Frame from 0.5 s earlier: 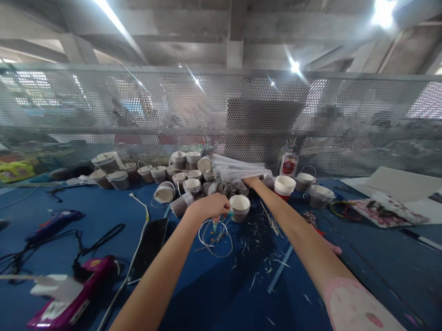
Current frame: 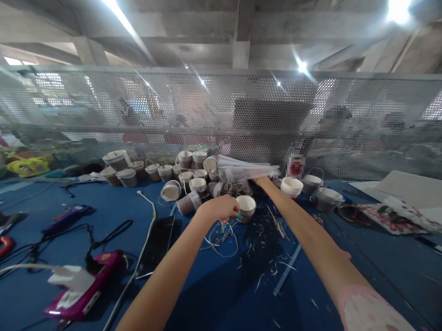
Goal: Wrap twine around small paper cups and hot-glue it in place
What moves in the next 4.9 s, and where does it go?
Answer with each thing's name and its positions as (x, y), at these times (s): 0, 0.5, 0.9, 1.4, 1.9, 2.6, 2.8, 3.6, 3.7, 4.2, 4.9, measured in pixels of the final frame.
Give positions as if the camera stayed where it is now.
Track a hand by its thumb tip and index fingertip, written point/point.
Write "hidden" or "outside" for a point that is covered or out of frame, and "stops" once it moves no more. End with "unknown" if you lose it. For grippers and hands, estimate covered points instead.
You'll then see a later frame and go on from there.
bundle of white strips: (245, 167) (247, 165) (247, 165) (248, 165) (254, 143) (249, 165) stops
length of twine: (225, 235) (225, 236) (229, 237) hidden hidden hidden hidden (230, 162) (226, 160) (230, 201) (240, 221)
left hand: (236, 217)/(232, 221) (237, 218)/(234, 223) (245, 199)/(243, 204) (239, 169)/(239, 171) (233, 151)/(235, 154) (241, 160)/(240, 163) (249, 161)/(248, 164) (230, 134)/(234, 135) (224, 131)/(226, 133) (224, 173)/(228, 170) (222, 204)/(217, 213)

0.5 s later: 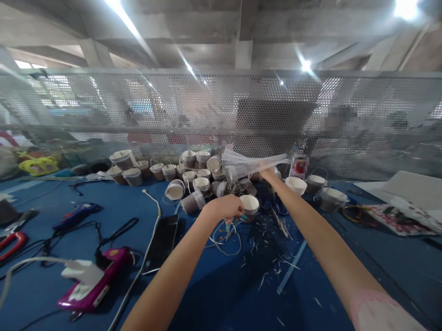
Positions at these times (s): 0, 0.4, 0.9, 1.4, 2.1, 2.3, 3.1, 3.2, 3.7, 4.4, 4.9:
bundle of white strips: (250, 165) (250, 164) (251, 164) (257, 143) (252, 165) stops
length of twine: (229, 234) (232, 235) hidden hidden hidden hidden (234, 161) (230, 160) (234, 199) (243, 220) (251, 236)
left hand: (241, 216)/(237, 222) (248, 198)/(247, 202) (242, 168)/(242, 170) (237, 150)/(238, 153) (245, 160)/(243, 163) (253, 160)/(251, 164) (234, 133)/(237, 135) (228, 130)/(230, 132) (228, 171)/(232, 169) (226, 202)/(221, 212) (246, 222)/(247, 227)
right hand: (255, 164)/(255, 166) (252, 167)/(252, 167) (256, 171)/(255, 172) (260, 168)/(255, 167) (262, 164)/(259, 166) (262, 166)/(259, 167) (255, 181)/(254, 179) (253, 182)/(253, 181) (250, 188)/(256, 165) (287, 205)/(293, 207) (255, 244)/(257, 235)

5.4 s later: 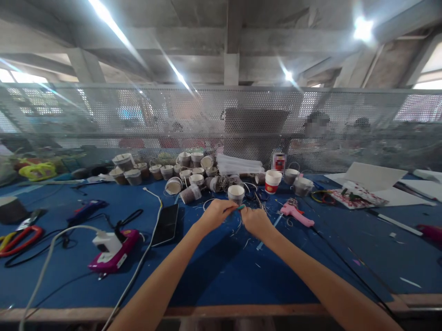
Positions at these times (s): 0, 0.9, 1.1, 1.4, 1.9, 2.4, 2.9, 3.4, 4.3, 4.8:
length of twine: (237, 224) (223, 203) (231, 210) (226, 200) (272, 207) (259, 197) (254, 201) (230, 228) (223, 220) (228, 216)
left hand: (236, 208)/(240, 210) (207, 205)/(203, 211) (208, 205)/(204, 209) (200, 204)/(195, 207) (200, 233)/(197, 228) (219, 199)/(223, 188) (238, 192)/(236, 194) (203, 216)/(199, 217) (222, 194)/(222, 192) (250, 179)/(250, 178)
right hand: (245, 212)/(244, 212) (287, 199)/(286, 199) (275, 199)/(277, 204) (276, 189)/(275, 198) (281, 181)/(280, 192) (260, 179)/(269, 190) (250, 179)/(259, 188) (257, 194)/(266, 202) (262, 192)/(263, 204) unknown

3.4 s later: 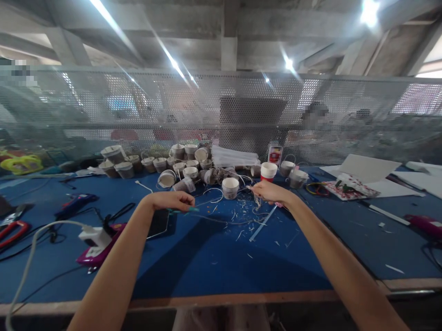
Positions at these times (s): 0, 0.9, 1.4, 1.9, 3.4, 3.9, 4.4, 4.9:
bundle of white strips: (235, 157) (235, 157) (235, 157) (235, 157) hidden (243, 149) (241, 153) (239, 153)
length of twine: (222, 221) (215, 213) (219, 212) stops
twine-wrapped paper cup: hidden hidden hidden hidden hidden (230, 159) (215, 157) (229, 161)
left hand: (194, 209)/(189, 211) (214, 187)/(215, 185) (245, 172)/(244, 170) (251, 168)/(251, 165) unknown

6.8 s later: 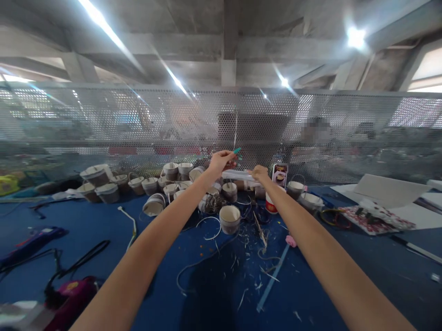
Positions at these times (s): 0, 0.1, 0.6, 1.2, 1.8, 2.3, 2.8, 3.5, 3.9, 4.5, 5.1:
pink hot glue gun: (291, 241) (291, 241) (291, 241) (291, 241) (291, 241) (293, 236) (296, 230) (268, 247) stops
thin white strip: (235, 138) (239, 147) (266, 242) (228, 246) (225, 232) (192, 315) outside outside outside outside outside
left hand: (236, 150)/(235, 155) (239, 162)/(237, 168) (269, 246)/(264, 246) (224, 232)/(226, 225) (197, 215)/(193, 218) (213, 232)/(212, 233) (228, 253)/(224, 251) (233, 257)/(228, 257) stops

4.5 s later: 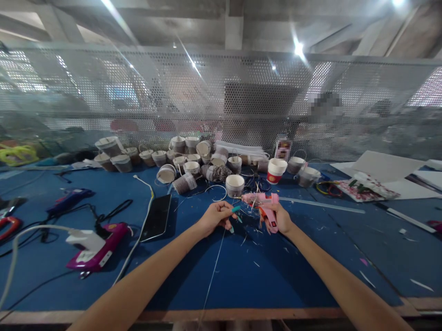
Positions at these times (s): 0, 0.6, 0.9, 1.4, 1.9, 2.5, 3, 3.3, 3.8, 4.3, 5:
pink hot glue gun: (266, 203) (267, 203) (266, 205) (265, 204) (264, 205) (264, 205) (285, 193) (306, 205) (320, 217) stops
thin white strip: (215, 267) (215, 268) (215, 265) (215, 266) (222, 263) (217, 262) (221, 254) (235, 252) (238, 202) (232, 205) (246, 176)
left hand: (236, 209)/(232, 211) (236, 210)/(232, 212) (236, 210)/(232, 212) (236, 210)/(232, 212) (238, 212)/(232, 214) (238, 214)/(232, 215) (236, 212)/(230, 212) (234, 198)/(228, 201) (227, 183)/(225, 185) (204, 230)/(207, 227) (220, 158)/(219, 163)
right hand: (264, 204)/(262, 214) (265, 205)/(263, 215) (263, 207)/(260, 214) (264, 206)/(260, 213) (261, 206)/(258, 214) (262, 207)/(259, 213) (284, 200)/(289, 202) (308, 209)/(315, 206) (241, 206)/(245, 220) (267, 186)/(267, 192) (275, 175)/(273, 189)

